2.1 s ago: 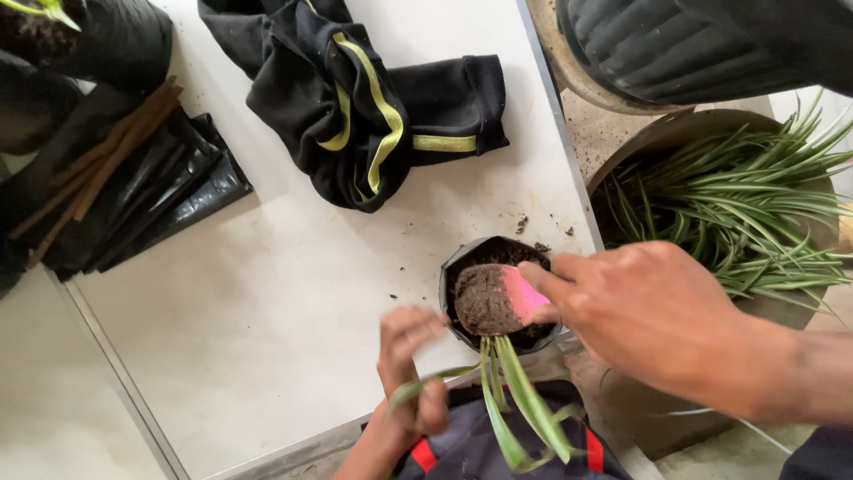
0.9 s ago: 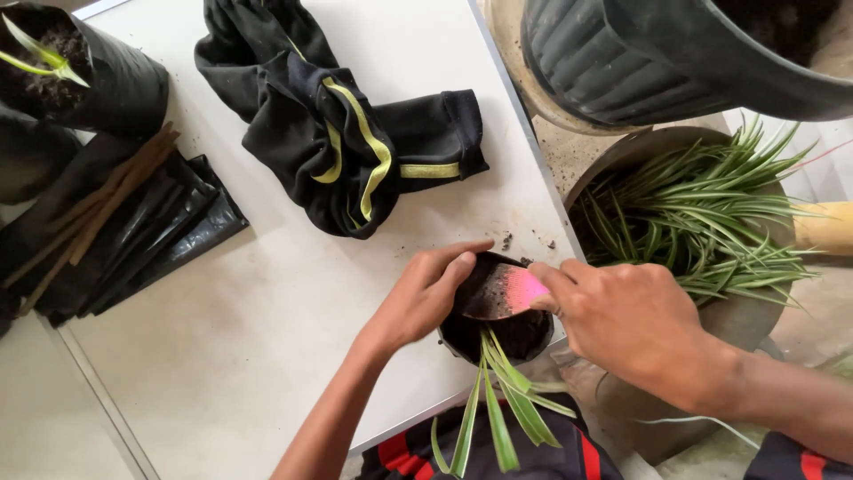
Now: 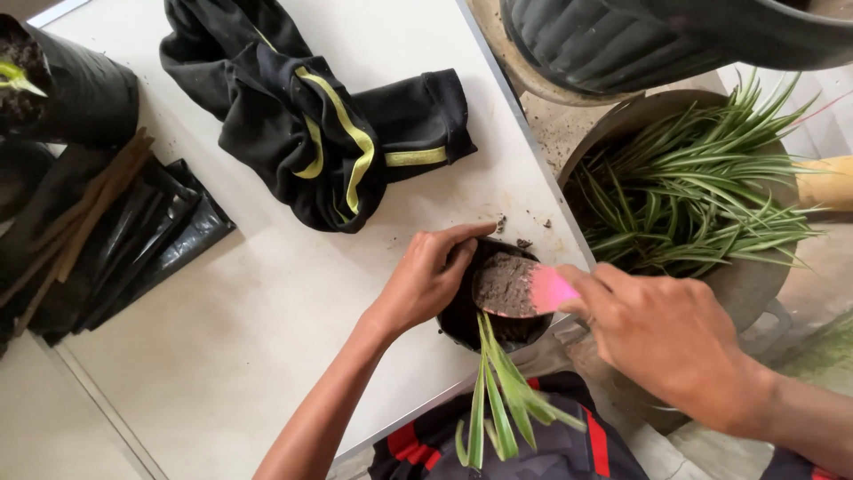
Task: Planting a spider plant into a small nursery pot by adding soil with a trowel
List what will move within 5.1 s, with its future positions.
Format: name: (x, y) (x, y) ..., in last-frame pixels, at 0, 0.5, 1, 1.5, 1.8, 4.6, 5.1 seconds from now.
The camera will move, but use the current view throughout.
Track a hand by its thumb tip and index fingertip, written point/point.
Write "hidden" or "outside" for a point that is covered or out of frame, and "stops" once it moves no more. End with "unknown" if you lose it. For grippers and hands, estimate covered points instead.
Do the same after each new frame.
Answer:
pink garden trowel: (541, 288) (525, 282) (539, 292) (552, 289) (771, 178) hidden hidden
left hand: (468, 245)/(493, 227) (459, 235)/(486, 209) (463, 235)/(492, 213) (466, 240)/(490, 216) (481, 253)/(491, 231) (508, 231)/(504, 228) (529, 225)/(546, 213)
right hand: (587, 306)/(566, 268) (552, 295)/(539, 257) (578, 309)/(562, 272) (589, 300)/(569, 259) (838, 219)/(800, 114) (629, 62)/(618, 52) unknown

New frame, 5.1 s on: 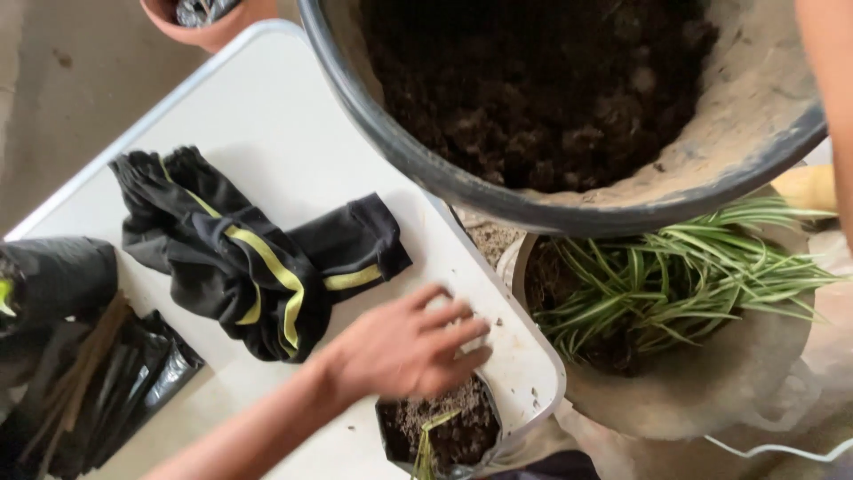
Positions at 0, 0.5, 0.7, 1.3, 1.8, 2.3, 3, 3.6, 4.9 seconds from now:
left hand: (470, 354)/(483, 344) (461, 437)/(465, 431) (483, 428)/(503, 401) outside outside outside outside outside outside

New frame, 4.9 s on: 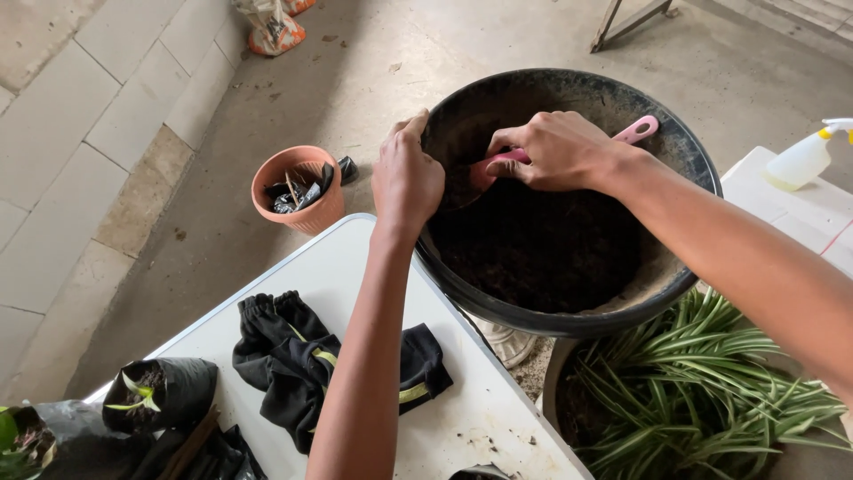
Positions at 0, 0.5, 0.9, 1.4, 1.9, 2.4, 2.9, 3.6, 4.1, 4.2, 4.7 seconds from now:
pink garden trowel: (484, 172) (479, 173) (564, 211) (595, 474) outside outside outside outside outside outside outside
left hand: (413, 159)/(423, 113) (424, 150)/(417, 115) (378, 458)/(394, 425) outside outside outside outside outside outside outside outside
right hand: (489, 166)/(494, 159) (487, 171)/(489, 161) (585, 213)/(576, 194) outside/(600, 426) outside/(595, 466) outside/(597, 462) outside/(590, 468) outside outside outside outside

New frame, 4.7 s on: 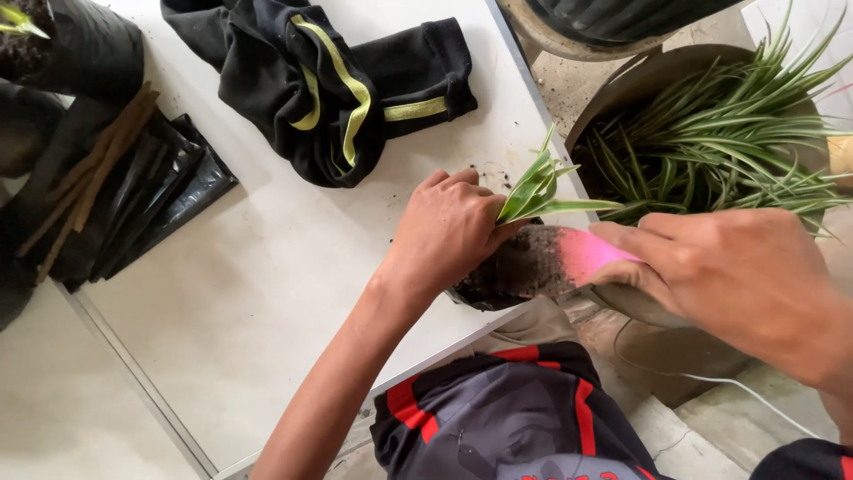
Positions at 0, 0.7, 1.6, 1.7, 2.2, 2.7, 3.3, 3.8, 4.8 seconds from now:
pink garden trowel: (573, 256) (570, 243) (574, 257) (574, 267) (574, 295) (541, 300) (558, 278) (568, 258) (541, 223)
small spider plant seedling: (533, 191) (522, 224) (527, 238) (526, 232) (514, 221) (527, 210) (532, 214) (509, 235) (572, 309)
left hand: (522, 223)/(482, 230) (514, 234)/(488, 256) (503, 273)/(504, 241) (502, 268)/(489, 272) (502, 263)/(480, 260) (504, 256)/(466, 265) (507, 257)/(472, 269) (491, 263)/(482, 265) (547, 303)/(568, 289)
right hand: (604, 284)/(599, 222) (602, 249)/(580, 221) (613, 272)/(587, 228) (602, 272)/(598, 248) (605, 317)/(581, 262) (585, 316)/(552, 272) (634, 294)/(570, 254) (606, 262)/(584, 233) (605, 219)/(552, 196)

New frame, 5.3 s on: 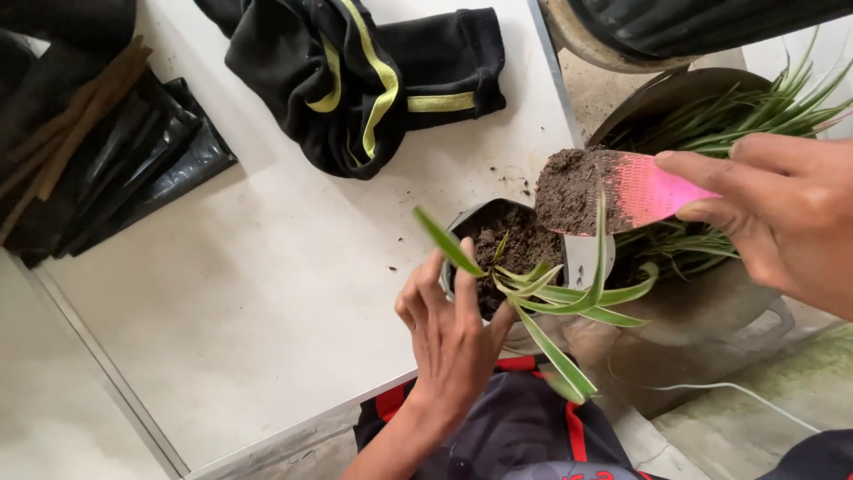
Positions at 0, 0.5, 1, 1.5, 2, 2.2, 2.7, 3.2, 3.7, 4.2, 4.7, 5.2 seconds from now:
pink garden trowel: (637, 191) (597, 213) (567, 236) (543, 259) (521, 249) (518, 262) (529, 256) (503, 269) (516, 258) (524, 250) (560, 241) (635, 229)
small spider plant seedling: (541, 296) (575, 327) (552, 316) (522, 339) (517, 323) (557, 325) (535, 330) (535, 330) (535, 330) (535, 330) (535, 330) (544, 282)
left hand: (514, 299)/(464, 246) (514, 310)/(518, 272) (529, 366)/(545, 330) (467, 322)/(442, 263) (605, 346)/(565, 279) (593, 385)/(619, 356) (430, 276)/(436, 288) (445, 287)/(432, 308) (446, 286)/(428, 315) (454, 226)/(449, 236) (452, 230)/(448, 240) (500, 294)/(508, 266)
right hand: (690, 202)/(661, 156) (646, 229)/(631, 182) (619, 255)/(560, 199) (610, 272)/(551, 237) (627, 250)/(523, 226) (613, 280)/(520, 238) (610, 257)/(528, 234) (572, 272)/(506, 248) (598, 260)/(523, 237) (603, 253)/(526, 224) (629, 253)/(569, 220) (689, 246)/(656, 204)

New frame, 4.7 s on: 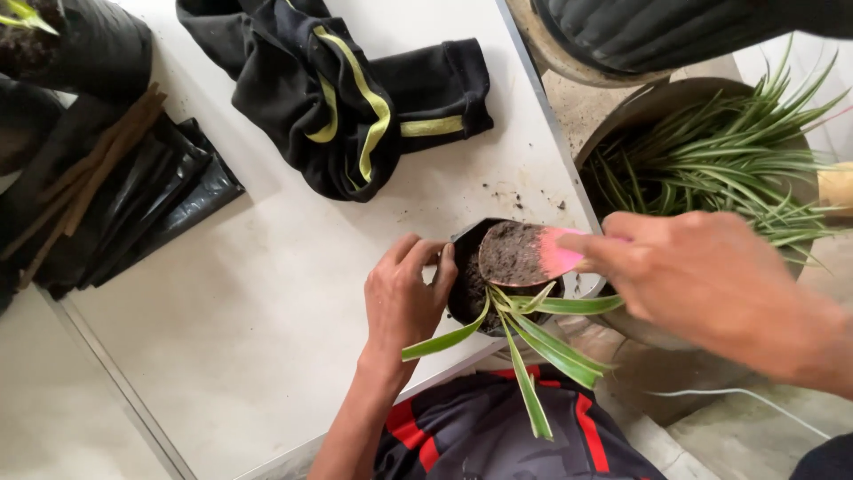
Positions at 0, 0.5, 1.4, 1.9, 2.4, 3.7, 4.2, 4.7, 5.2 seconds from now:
pink garden trowel: (552, 252) (618, 237) outside outside outside outside outside outside outside
small spider plant seedling: (518, 325) (534, 292) (685, 222) hidden hidden hidden hidden hidden hidden
left hand: (448, 247)/(444, 257) (498, 306)/(503, 279) outside outside outside outside outside outside outside
right hand: (618, 260)/(559, 231) (670, 251)/(635, 213) outside outside outside outside outside outside outside

